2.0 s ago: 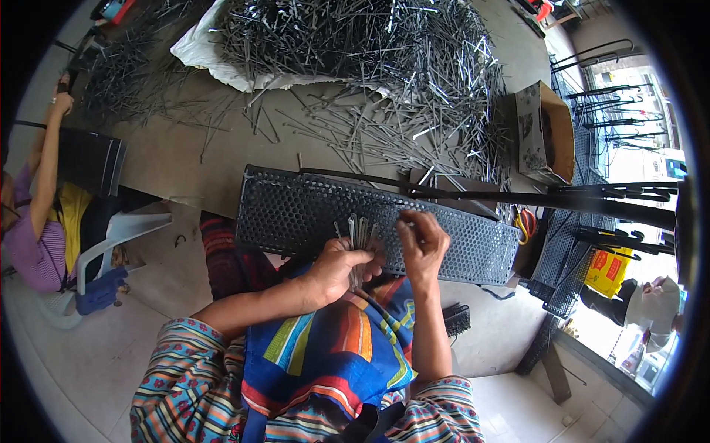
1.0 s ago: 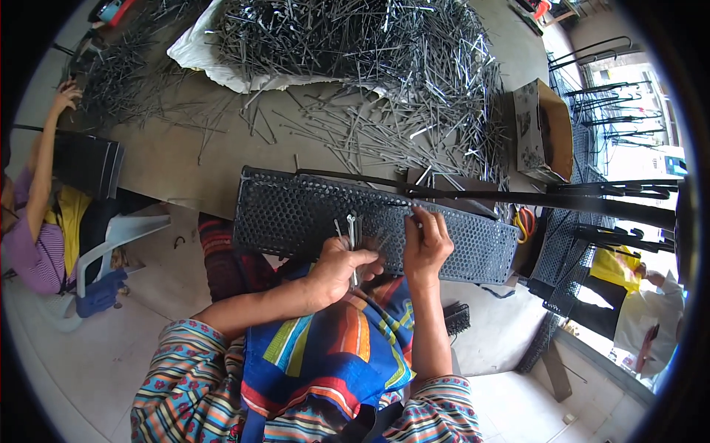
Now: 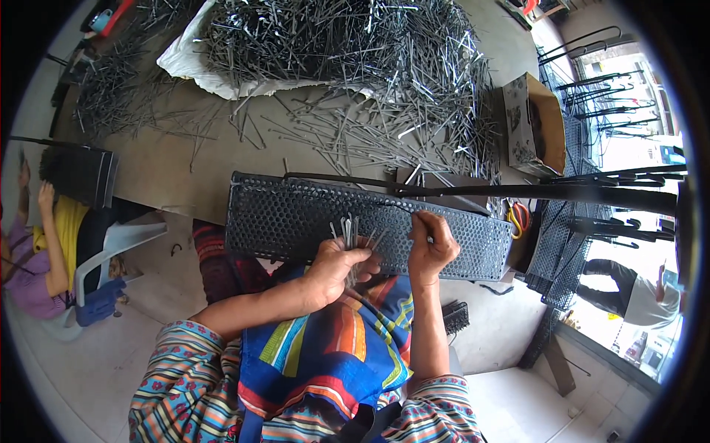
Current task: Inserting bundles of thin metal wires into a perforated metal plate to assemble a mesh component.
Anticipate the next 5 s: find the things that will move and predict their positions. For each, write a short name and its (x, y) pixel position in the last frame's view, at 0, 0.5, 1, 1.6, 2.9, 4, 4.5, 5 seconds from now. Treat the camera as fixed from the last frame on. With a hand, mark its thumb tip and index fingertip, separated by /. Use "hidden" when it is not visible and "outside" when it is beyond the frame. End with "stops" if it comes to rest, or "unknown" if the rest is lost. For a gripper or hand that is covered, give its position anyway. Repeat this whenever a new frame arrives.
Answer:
small bundle of thin metal wires: (352, 240) (349, 236) (347, 239) (358, 265) (259, 254) (239, 235) stops
left hand: (369, 252)/(371, 247) (365, 249)/(369, 244) (363, 258)/(372, 253) (359, 282)/(367, 278) (273, 265)/(277, 261) (252, 245)/(257, 237) stops
right hand: (423, 216)/(423, 214) (394, 225)/(396, 218) (384, 238)/(383, 237) (376, 278)/(375, 277) (316, 223)/(318, 224) (256, 218)/(255, 211) (267, 175)/(266, 174) (250, 191)/(243, 180)

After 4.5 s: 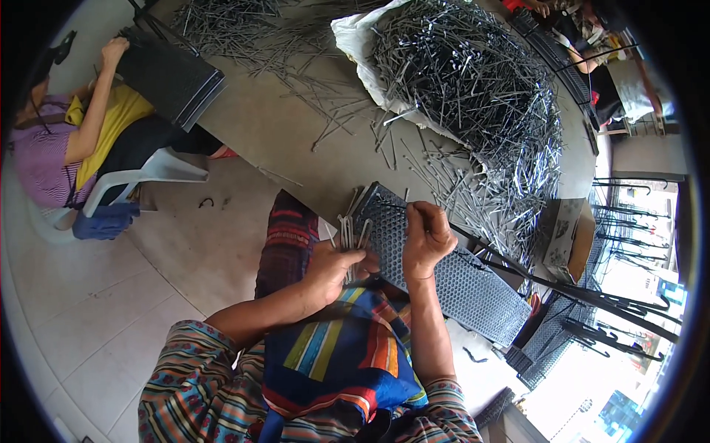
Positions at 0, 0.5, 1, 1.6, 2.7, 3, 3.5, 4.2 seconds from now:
right hand: (416, 208)/(418, 208) (396, 214)/(398, 202) (422, 218)/(427, 216) (405, 211)/(407, 204) (428, 219)/(430, 216) (416, 211)/(415, 205) (412, 214)/(413, 206) (404, 213)/(403, 209)

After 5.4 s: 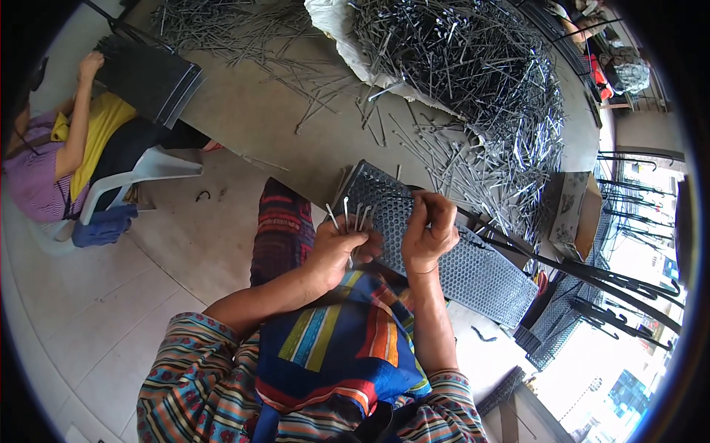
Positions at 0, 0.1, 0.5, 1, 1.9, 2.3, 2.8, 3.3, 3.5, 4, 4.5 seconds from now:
small bundle of thin metal wires: (351, 224) (350, 224) (352, 224) (357, 224) (359, 225) (360, 226) (362, 228) (364, 234) (364, 235) (367, 224) (367, 225)
left hand: (367, 232)/(369, 228) (367, 231)/(368, 228) (367, 231)/(370, 230) (370, 233)/(377, 224) (371, 231)/(376, 229) (375, 235)/(384, 232) (376, 238)/(385, 235) (378, 239)/(388, 235) (376, 239)/(386, 235) (383, 240)/(387, 237) (389, 242)/(395, 245)
right hand: (420, 199)/(423, 197) (418, 197)/(422, 195) (400, 208)/(400, 199) (432, 207)/(437, 203) (410, 211)/(413, 201) (427, 216)/(433, 217) (424, 209)/(427, 210) (412, 203)/(414, 195) (409, 206)/(412, 196) (442, 217)/(444, 216) (426, 214)/(429, 209)

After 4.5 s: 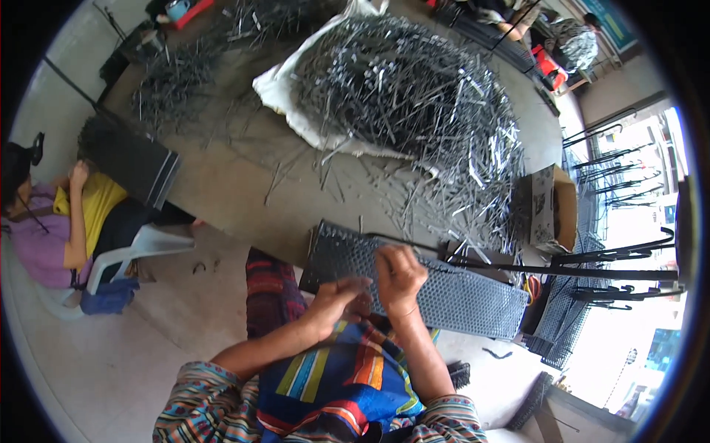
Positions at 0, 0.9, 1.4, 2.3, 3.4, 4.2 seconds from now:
left hand: (359, 286)/(366, 288) (357, 291)/(363, 290) (352, 294)/(360, 291) (360, 305)/(371, 303) (371, 295)/(376, 291) (350, 276)/(358, 274)
right hand: (384, 255)/(384, 251) (397, 265)/(399, 265) (399, 257)/(401, 256) (379, 264)/(381, 256) (403, 266)/(404, 265) (392, 261)/(393, 254)

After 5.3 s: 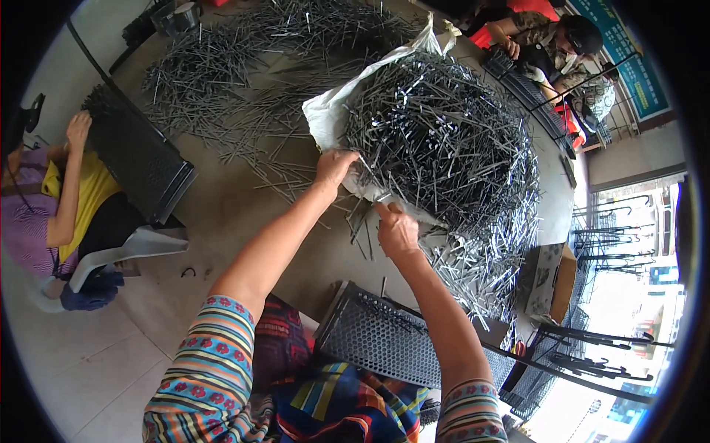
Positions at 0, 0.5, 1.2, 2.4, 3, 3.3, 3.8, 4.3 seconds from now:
left hand: (357, 155)/(355, 158) (370, 153)/(360, 157) (367, 154)/(361, 154) (367, 153)/(362, 156) (374, 163)/(357, 152) (384, 171)/(365, 153) (380, 175)/(364, 157) (377, 173)/(349, 154)
right hand: (384, 225)/(378, 208) (387, 216)/(387, 213) (390, 229)/(389, 227) (383, 174)/(383, 169) (384, 172)/(380, 164) (386, 175)/(380, 165) (387, 181)/(380, 175) (386, 183)/(377, 180)

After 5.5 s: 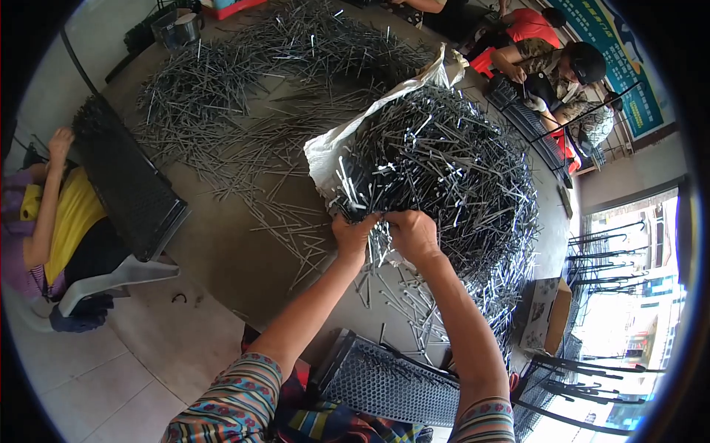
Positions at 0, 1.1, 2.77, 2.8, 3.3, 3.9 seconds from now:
thick bundle of thin metal wires: (361, 210) (341, 223) (328, 235) (327, 235) (328, 237) (339, 241)
left hand: (376, 216)/(365, 205) (348, 218)/(329, 202) (328, 223)/(324, 218) (329, 222)/(325, 219) (329, 221)/(323, 217) (358, 258)/(342, 231)
right hand: (394, 228)/(387, 223) (386, 255)/(388, 250) (366, 277)/(366, 235) (362, 277)/(365, 230) (344, 287)/(364, 234) (320, 246)/(319, 236)

